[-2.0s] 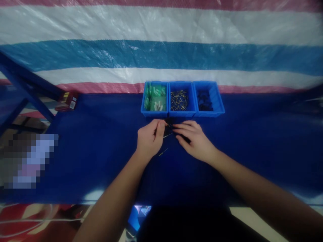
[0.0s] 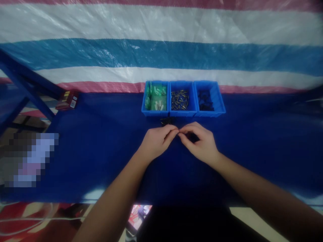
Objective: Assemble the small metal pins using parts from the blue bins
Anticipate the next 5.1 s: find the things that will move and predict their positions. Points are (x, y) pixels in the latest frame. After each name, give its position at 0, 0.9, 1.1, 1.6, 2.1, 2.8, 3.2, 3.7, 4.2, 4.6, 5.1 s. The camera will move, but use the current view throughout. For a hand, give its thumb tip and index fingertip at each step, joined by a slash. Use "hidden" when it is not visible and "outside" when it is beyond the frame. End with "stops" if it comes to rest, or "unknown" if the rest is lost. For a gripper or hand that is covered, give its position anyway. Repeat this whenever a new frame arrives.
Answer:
right hand: (181, 134)/(180, 134) (182, 133)/(180, 131) (182, 133)/(180, 132) (183, 133)/(181, 132) (182, 134)/(180, 133) (182, 134)/(180, 133) (182, 133)/(180, 131) (181, 134)/(180, 133) (181, 133)/(180, 135) (182, 131)/(182, 134) (182, 135)/(181, 142)

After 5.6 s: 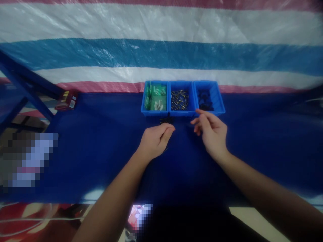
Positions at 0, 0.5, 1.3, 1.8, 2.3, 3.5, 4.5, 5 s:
small metal pin: hidden (169, 135) (183, 128) (183, 129) (181, 130) stops
small black pin sleeve: hidden (161, 123) (175, 129) (179, 132) (178, 133) (177, 130) stops
left hand: (171, 128)/(174, 130) (157, 122)/(161, 120) (174, 132)/(175, 130) (178, 136)/(178, 131) (181, 138)/(179, 133) (176, 133)/(176, 134) stops
right hand: (201, 115)/(196, 111) (176, 140)/(168, 138) (190, 128)/(184, 127) (185, 130)/(184, 128) (181, 133)/(185, 131) (181, 133)/(179, 132) stops

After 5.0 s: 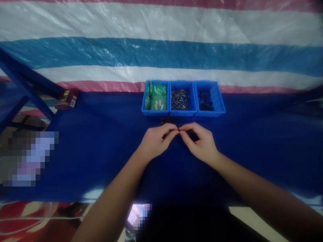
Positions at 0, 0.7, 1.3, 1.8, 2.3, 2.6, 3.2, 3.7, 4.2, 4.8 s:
right hand: (182, 133)/(180, 131) (182, 133)/(180, 132) (182, 133)/(181, 132) (182, 133)/(180, 132) (181, 132)/(181, 130) (180, 134)/(179, 132) (183, 132)/(181, 136) (182, 132)/(181, 134) (181, 132)/(181, 136) (182, 134)/(182, 138)

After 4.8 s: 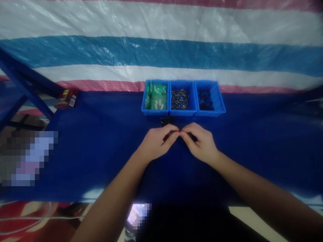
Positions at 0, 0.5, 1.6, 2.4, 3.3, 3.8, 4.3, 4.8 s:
small metal pin: (180, 132) (178, 131) (180, 132) (179, 132) (179, 129) (182, 133) (187, 124) (189, 119)
right hand: (182, 134)/(182, 137) (179, 135)/(178, 131) (183, 133)/(180, 133) (180, 135)/(179, 134) (182, 135)/(179, 127) (184, 131)/(183, 136) (187, 125)/(190, 123) (190, 122)/(188, 114)

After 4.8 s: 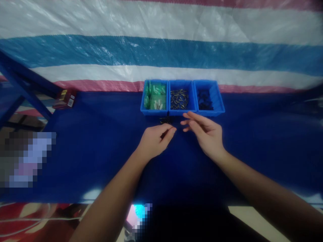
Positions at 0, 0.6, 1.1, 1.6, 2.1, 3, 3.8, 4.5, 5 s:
small metal pin: (188, 119) (185, 106) (176, 102) hidden hidden hidden hidden hidden hidden
small metal pin: hidden hidden hidden hidden (161, 139) (174, 129) (174, 127) stops
small black pin sleeve: hidden hidden hidden hidden (159, 121) (171, 130) (172, 128) (171, 127) (171, 124)
left hand: (174, 130)/(174, 134) (173, 130)/(173, 133) (173, 129)/(172, 133) (173, 130)/(172, 133) (157, 120)/(159, 122) (173, 133)/(173, 129) (171, 130)/(172, 126) (173, 130)/(171, 132) (170, 128)/(170, 125)
right hand: (190, 122)/(187, 114) (189, 107)/(187, 104) (180, 103)/(178, 101) (209, 78)/(210, 75) (168, 150)/(161, 149) (177, 130)/(177, 128) (176, 129)/(175, 126) stops

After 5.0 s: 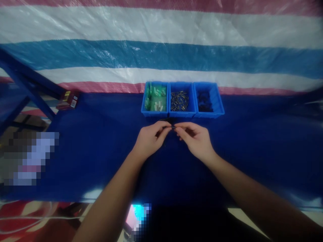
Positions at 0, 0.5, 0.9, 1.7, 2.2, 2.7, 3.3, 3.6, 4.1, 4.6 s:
left hand: (170, 130)/(170, 126) (168, 128)/(168, 129) (168, 129)/(168, 127) (170, 130)/(168, 133) (174, 134)/(174, 129) (173, 134)/(173, 129) (172, 133)/(173, 133) (171, 132)/(170, 134) stops
right hand: (176, 129)/(175, 127) (175, 130)/(174, 127) (177, 128)/(176, 126) (175, 132)/(174, 128) (176, 130)/(177, 128) (176, 129)/(177, 131) (178, 127)/(182, 141) (177, 128)/(179, 139) (175, 131)/(175, 137) (178, 126)/(179, 138)

